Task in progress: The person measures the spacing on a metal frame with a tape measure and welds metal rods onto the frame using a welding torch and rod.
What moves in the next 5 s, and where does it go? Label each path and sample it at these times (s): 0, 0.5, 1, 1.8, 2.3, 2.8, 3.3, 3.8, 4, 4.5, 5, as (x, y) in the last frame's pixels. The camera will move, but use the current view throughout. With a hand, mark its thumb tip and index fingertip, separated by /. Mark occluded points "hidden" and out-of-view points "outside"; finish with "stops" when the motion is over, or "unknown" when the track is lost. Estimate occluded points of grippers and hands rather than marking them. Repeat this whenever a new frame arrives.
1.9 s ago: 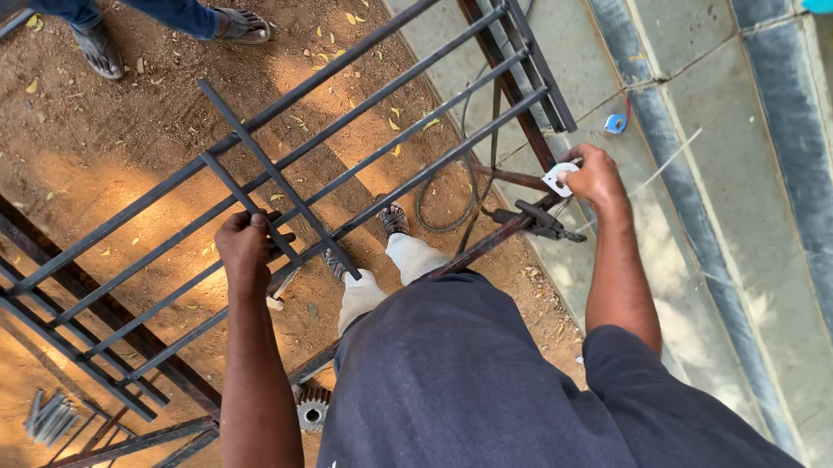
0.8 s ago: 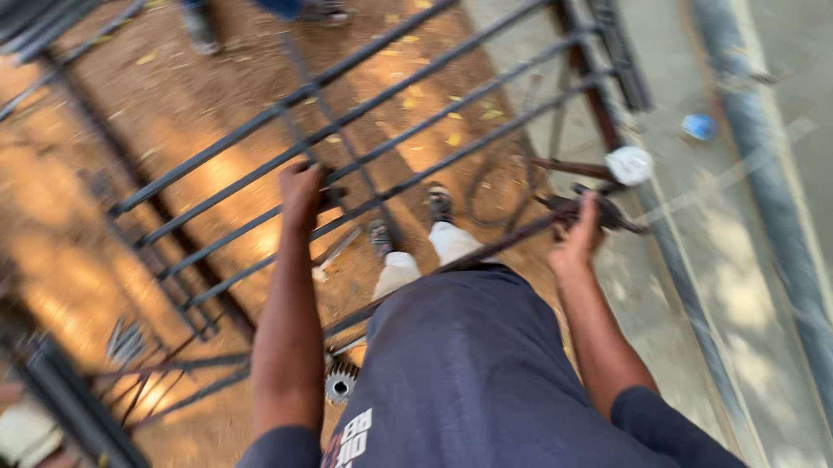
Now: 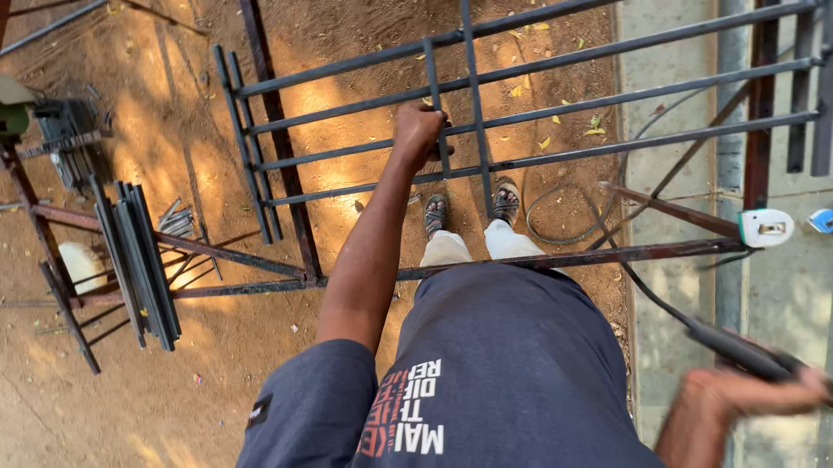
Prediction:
black welding torch with electrode rod: (755, 358) (682, 236) (571, 216) (548, 216) (549, 218) (547, 217) (557, 223) (658, 205) (803, 210) (778, 184) (784, 196)
left hand: (441, 119)/(442, 117) (448, 123)/(449, 126) (445, 128)/(445, 129) (440, 130)/(442, 132) (440, 130)/(440, 131) (440, 132)/(439, 131) (440, 131)/(437, 130) (442, 132)/(443, 132) (436, 133)/(441, 132) (431, 131)/(436, 133) (429, 134)/(433, 137)
right hand: (810, 375)/(795, 361) (628, 247)/(702, 201) (511, 248)/(588, 168) (505, 247)/(567, 166) (505, 249)/(568, 168) (504, 249)/(570, 167) (506, 250)/(578, 169) (580, 216)/(718, 154) (709, 189)/outside (697, 175)/outside (702, 182)/outside

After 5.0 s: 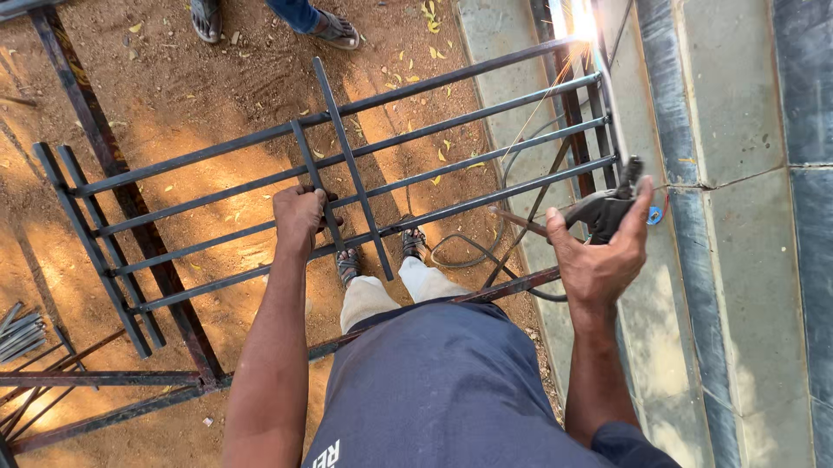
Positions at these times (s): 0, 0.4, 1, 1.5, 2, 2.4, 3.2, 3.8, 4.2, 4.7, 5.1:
black welding torch with electrode rod: (610, 211) (614, 215) (500, 255) (464, 257) (459, 255) (454, 256) (445, 261) (452, 406) (391, 464) (356, 463) (351, 457)
left hand: (321, 195)/(327, 196) (328, 188)/(333, 192) (329, 189)/(337, 190) (331, 189)/(334, 187) (332, 189)/(334, 186) (330, 190)/(333, 190) (325, 189)/(328, 189) (316, 187)/(318, 184) (317, 178)/(322, 183) (326, 173)/(323, 165) (330, 173)/(324, 160)
right hand: (553, 211)/(654, 179) (560, 216)/(659, 181) (455, 284)/(513, 208) (429, 293)/(471, 213) (425, 295)/(466, 212) (421, 295)/(462, 213) (412, 294)/(455, 219) (405, 423)/(472, 372) (358, 466)/(401, 439) (341, 467)/(366, 441) (336, 462)/(362, 437)

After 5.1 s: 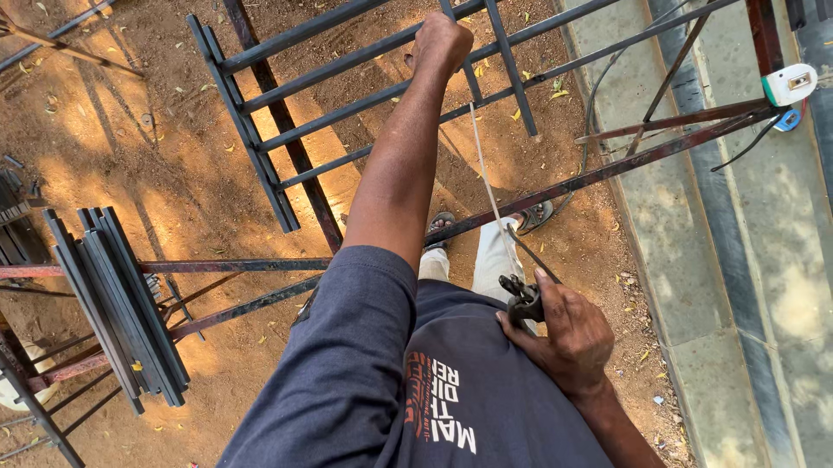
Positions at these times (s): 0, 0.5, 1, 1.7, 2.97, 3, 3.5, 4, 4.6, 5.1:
white and green tape measure: (790, 85) (790, 85) (790, 85) (790, 85) (790, 85) (790, 85) (790, 85) (790, 85) (790, 85) (780, 101)
black welding torch with electrode rod: (525, 302) (520, 302) (518, 300) (514, 300) (740, 189) (731, 184) (689, 157) (668, 169) (700, 153) (700, 153)
left hand: (459, 39)/(448, 31) (459, 39)/(453, 34) (462, 34)/(453, 31) (459, 38)/(452, 32) (456, 45)/(452, 59) (457, 45)/(454, 58) (463, 47)/(451, 65) (448, 57)/(439, 74) (459, 44)/(447, 57) (474, 41)/(453, 38)
right hand: (501, 316)/(542, 272) (495, 316)/(540, 270) (494, 317)/(537, 269) (491, 315)/(535, 268) (698, 178)/(794, 194) (692, 171)/(785, 184) (670, 138)/(713, 148) (643, 168)/(671, 164) (769, 119)/(779, 130) (729, 90)/(764, 45)

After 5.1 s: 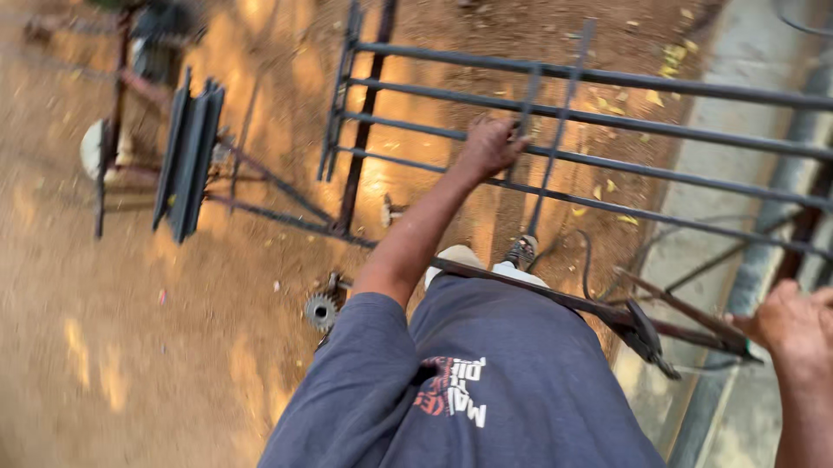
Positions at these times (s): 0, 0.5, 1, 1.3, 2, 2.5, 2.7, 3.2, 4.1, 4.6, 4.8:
white and green tape measure: (755, 348) (755, 323) (755, 296) (626, 338) (597, 356) (680, 303) (689, 282) (729, 231) (687, 185) (777, 135) (762, 133)
short dark square metal rod: hidden hidden hidden hidden outside (557, 138) (585, 148) (579, 143) (585, 145) stops
left hand: (528, 138)/(517, 126) (359, 171)/(355, 167) (316, 113)/(319, 113) outside/(298, 2) outside (573, 158)/(564, 146) (599, 165)/(581, 160) (592, 151)/(570, 145) (590, 151)/(574, 165) (590, 150)/(578, 149) (589, 148)/(580, 145)
right hand: (722, 310)/(777, 295) (699, 304)/(740, 300) (696, 279)/(725, 293) (660, 336)/(627, 330) (614, 349)/(613, 336) (686, 286)/(687, 272) (695, 272)/(703, 247) (779, 213)/(736, 186) (709, 192)/(670, 188) (741, 147)/(744, 132) (732, 143)/(733, 133)

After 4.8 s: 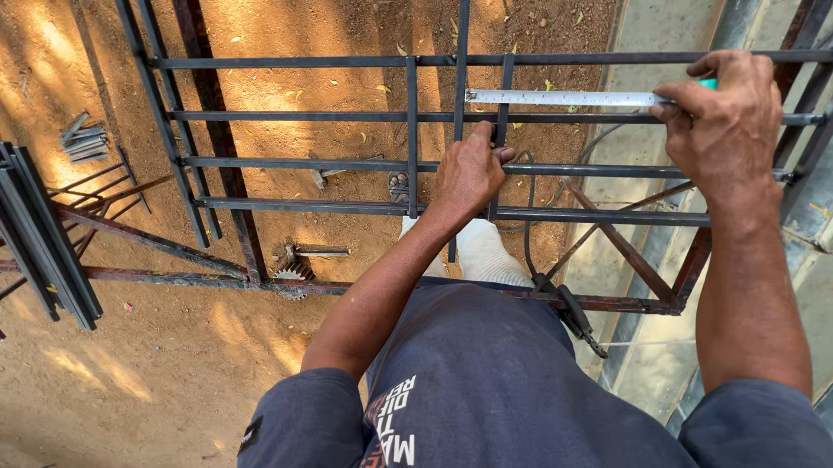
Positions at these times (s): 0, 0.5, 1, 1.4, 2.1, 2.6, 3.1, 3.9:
white and green tape measure: (702, 95) (700, 91) (697, 87) (696, 84) (678, 212) (654, 207) (655, 205) (722, 197)
right hand: (667, 114)/(669, 102) (659, 110)/(664, 98) (656, 106)/(663, 95) (659, 103)/(664, 91) (640, 226)/(646, 219) (619, 217)/(621, 209) (626, 216)/(623, 205) (676, 205)/(679, 197)

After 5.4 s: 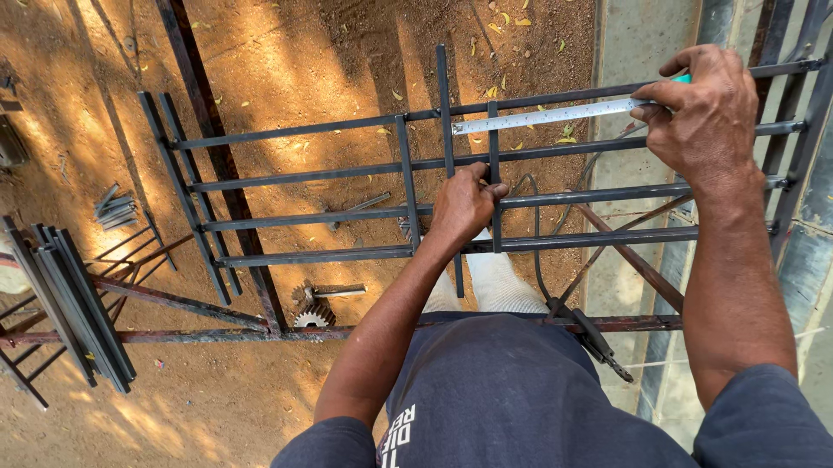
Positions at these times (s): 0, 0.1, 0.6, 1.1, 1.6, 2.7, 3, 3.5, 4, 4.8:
white and green tape measure: (677, 90) (674, 90) (748, 182) (697, 328) (697, 323) (711, 348) (711, 348) (711, 348) (711, 348) (696, 321)
right hand: (642, 112)/(644, 104) (639, 112)/(641, 104) (711, 174)/(734, 149) (694, 337)/(687, 311) (699, 320)/(706, 298) (499, 258)/(487, 249) (499, 260)/(488, 251) (502, 259)/(492, 251) (514, 273)/(508, 259) (658, 305)/(696, 281)

